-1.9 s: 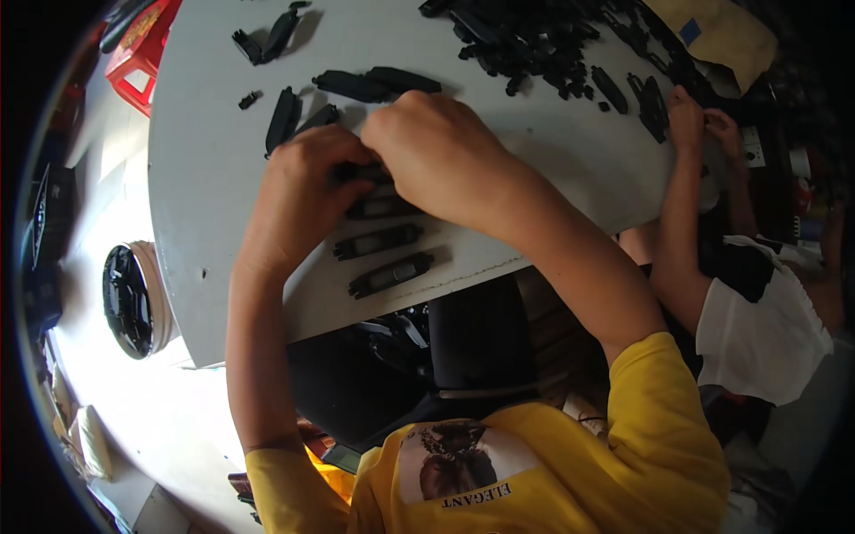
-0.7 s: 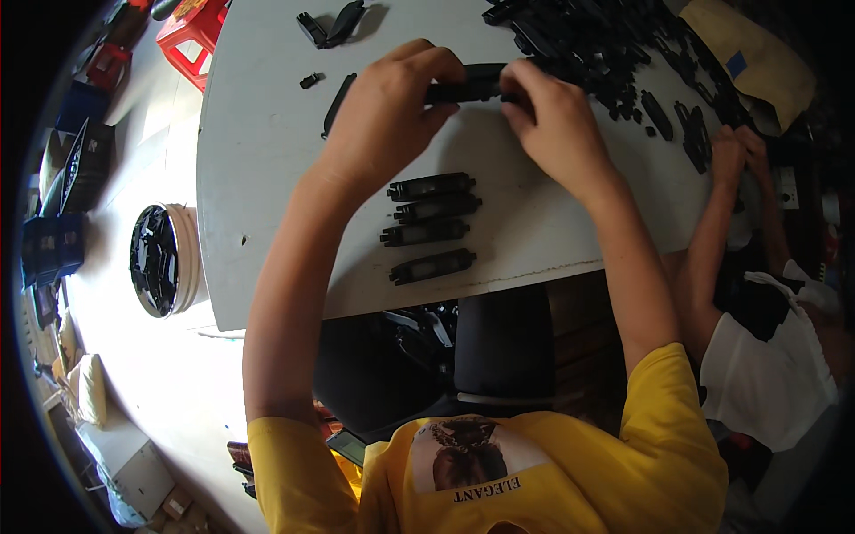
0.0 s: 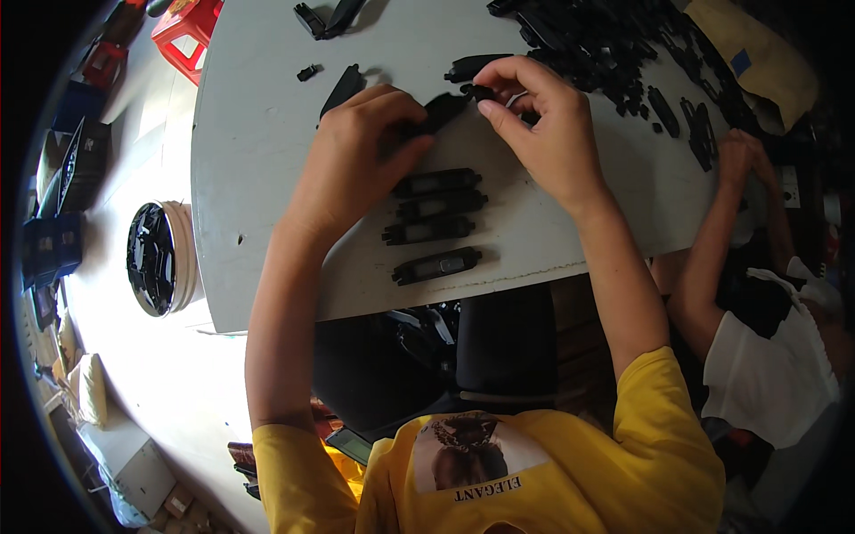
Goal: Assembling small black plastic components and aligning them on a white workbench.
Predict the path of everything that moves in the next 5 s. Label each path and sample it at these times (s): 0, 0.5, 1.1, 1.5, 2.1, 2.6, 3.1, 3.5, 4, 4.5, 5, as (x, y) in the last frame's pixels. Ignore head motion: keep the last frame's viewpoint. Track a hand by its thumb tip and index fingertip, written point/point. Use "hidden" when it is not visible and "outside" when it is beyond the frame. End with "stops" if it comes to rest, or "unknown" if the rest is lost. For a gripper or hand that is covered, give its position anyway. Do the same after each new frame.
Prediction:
black oblong plastic housing: (434, 115) (426, 131) (427, 134) (441, 154) stops
black oblong plastic housing: (476, 67) (476, 67) (476, 67) (476, 67) (421, 77) (429, 83) (426, 102) (424, 106) (431, 108) (442, 140) (442, 140)
small black plastic clip: (478, 92) (453, 127) hidden hidden hidden hidden hidden hidden hidden hidden hidden
small black plastic clip: hidden hidden hidden hidden (476, 103) (528, 97) (440, 86) hidden hidden hidden hidden
left hand: (415, 143)/(416, 118) (411, 142)/(422, 108) (404, 144)/(414, 115) (448, 84)/(455, 68) (414, 86)/(416, 56) (416, 95)/(435, 78) (415, 117)/(429, 79) (420, 119)/(430, 82) (423, 123)/(420, 81) (325, 53)/(331, 41) (325, 113)/(325, 107)
right hand: (485, 104)/(480, 86) (469, 125)/(461, 115) (460, 115)/(451, 121) (573, 85)/(572, 75) (479, 110)/(476, 90) (513, 105)/(520, 94) (452, 92)/(453, 78) (462, 100)/(461, 91) (460, 79)/(445, 81) (556, 46)/(556, 53) (587, 69)/(594, 63)

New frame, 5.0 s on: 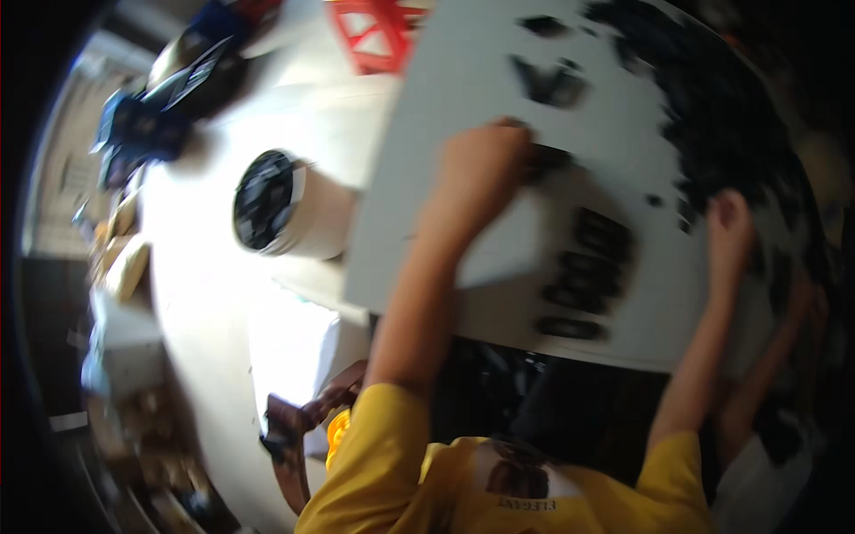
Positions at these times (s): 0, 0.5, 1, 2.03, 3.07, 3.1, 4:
black oblong plastic housing: (553, 171) (567, 170) (580, 169) (595, 199) (610, 224) stops
black oblong plastic housing: (552, 162) (552, 162) (552, 162) (552, 162) (576, 144) (582, 149) (597, 179)
small black plastic clip: hidden (641, 170) (635, 172) (603, 192) hidden hidden hidden
left hand: (520, 163)/(521, 157) (581, 179)/(585, 154) (577, 187)/(587, 150) (584, 209)/(596, 187) (551, 144)/(557, 128) (559, 148)/(564, 133) (581, 186)/(593, 167)
right hand: (715, 201)/(722, 197) (646, 181)/(641, 163) (635, 178)/(634, 161) (611, 191)/(621, 191) (692, 188)/(697, 191) (693, 189)/(697, 191) (624, 188)/(621, 182)

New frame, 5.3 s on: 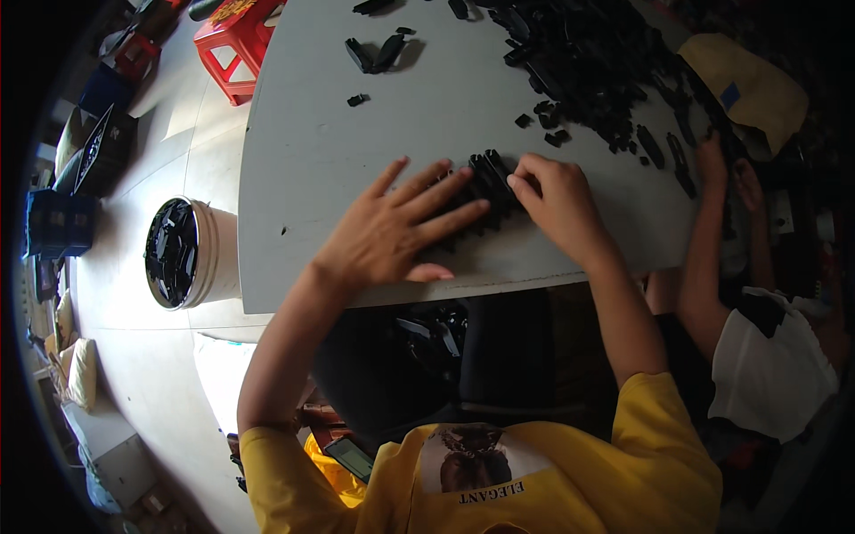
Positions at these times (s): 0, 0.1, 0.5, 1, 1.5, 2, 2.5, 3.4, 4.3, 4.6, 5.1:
small black plastic clip: hidden hidden hidden (572, 144) (557, 163) (582, 157) (506, 162) hidden hidden hidden hidden
small black plastic clip: (522, 120) (522, 120) (522, 120) (522, 120) (522, 120) (522, 120) (522, 120) (520, 117) (487, 166) hidden hidden
left hand: (461, 278)/(483, 201) (457, 272)/(468, 188) (483, 278)/(472, 193) (530, 278)/(525, 223) (520, 267)/(523, 217) (518, 261)/(519, 217) (513, 257)/(525, 216) (510, 247)/(517, 212) (507, 248)/(510, 212) (509, 250)/(510, 218) (515, 251)/(515, 221)
right hand: (511, 176)/(524, 182) (512, 185)/(526, 194) (570, 144)/(569, 135) (571, 145)/(574, 136) (560, 165)/(556, 148) (580, 160)/(580, 149) (519, 164)/(512, 155) (536, 114)/(520, 105) (509, 170)/(503, 164) (501, 170)/(504, 170) (378, 91)/(364, 86)

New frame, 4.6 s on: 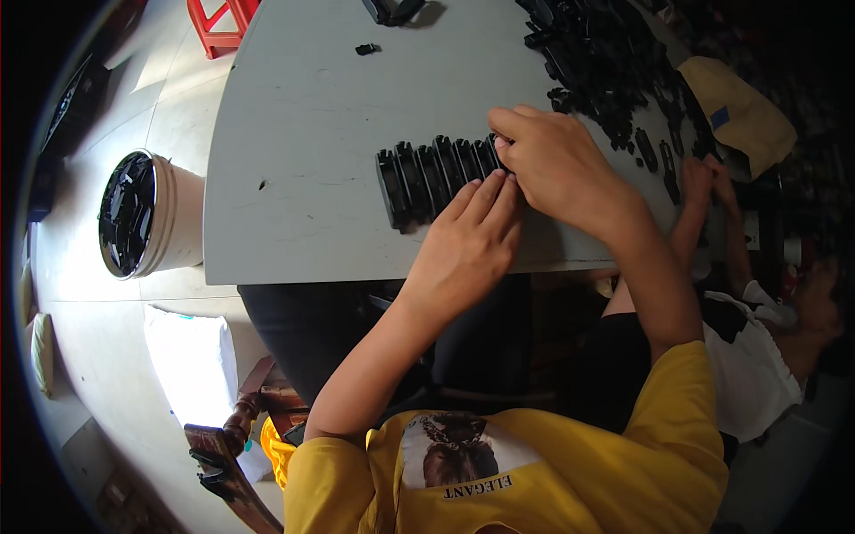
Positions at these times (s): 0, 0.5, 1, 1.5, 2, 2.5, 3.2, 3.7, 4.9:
small black plastic clip: (367, 49) (368, 49) (482, 143) (493, 143) hidden hidden hidden hidden hidden
left hand: (506, 231)/(511, 198) (512, 233)/(514, 202) (506, 230)/(509, 200) (501, 224)/(507, 202) (501, 228)/(504, 206) (462, 231)/(475, 206) (471, 234)/(475, 207) (470, 240)/(479, 217) (470, 238)/(482, 199)
right hand: (508, 147)/(511, 148) (384, 47)/(368, 39) (497, 139)/(490, 131) (506, 155)/(502, 146) (497, 157)/(501, 158) (562, 127)/(561, 122) (483, 155)/(480, 147) (492, 162)/(495, 160) (539, 142)/(513, 128)

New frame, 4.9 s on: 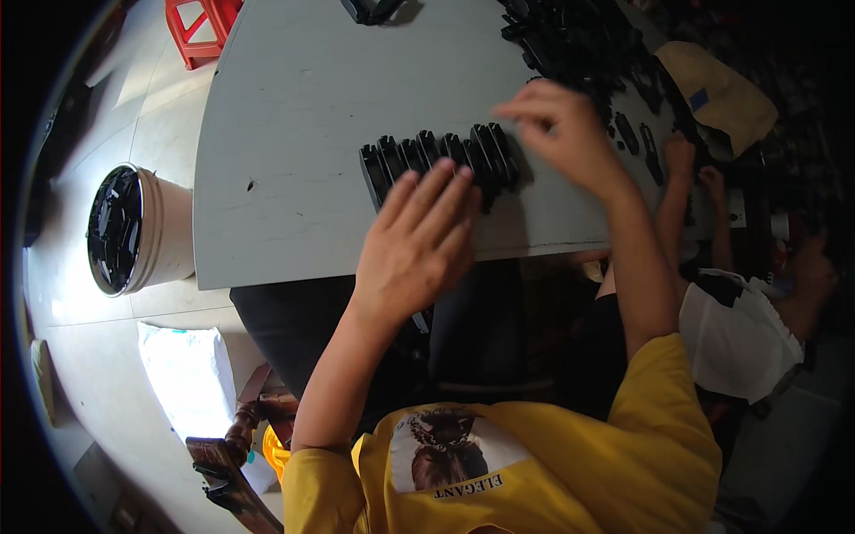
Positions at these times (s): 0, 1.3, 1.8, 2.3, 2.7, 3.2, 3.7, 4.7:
small black plastic clip: hidden hidden hidden hidden (547, 154) (480, 131) (427, 144) hidden
left hand: (459, 227)/(469, 188) (459, 215)/(456, 190) (432, 217)/(438, 189) unknown
right hand: (523, 129)/(497, 116) (460, 144)/(457, 138) (529, 97)/(508, 96) (599, 128)/(594, 114) (576, 139)/(571, 128) (484, 139)/(490, 132) (435, 144)/(431, 140) (455, 160)/(426, 154)

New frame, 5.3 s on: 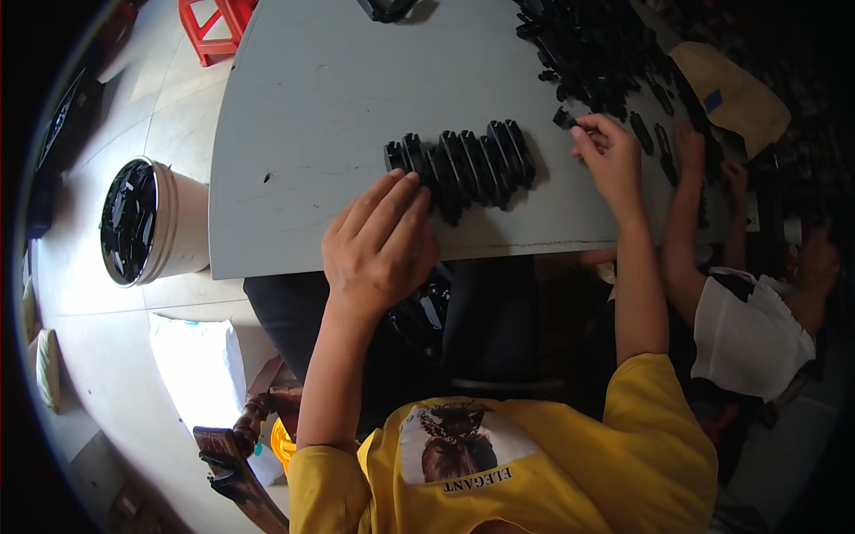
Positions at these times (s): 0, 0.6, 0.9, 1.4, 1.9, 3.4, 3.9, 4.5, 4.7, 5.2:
flat metal bar: hidden hidden hidden hidden hidden hidden (525, 317) (509, 126) (557, 87) (524, 120)
left hand: (411, 220)/(421, 191) (416, 214)/(422, 191) (421, 210)/(424, 194) (413, 211)/(418, 192) (402, 211)/(408, 191) (435, 206)/(424, 140) (429, 193)/(407, 138) (422, 205)/(426, 158) stops
right hand: (572, 128)/(571, 122) (433, 133)/(424, 123) (431, 139)/(420, 129) (535, 113)/(506, 91) (593, 133)/(599, 129) (576, 296)/(564, 291) (556, 366)/(549, 367) (552, 216)/(546, 162) (565, 204)/(571, 144) (553, 198)/(550, 147)

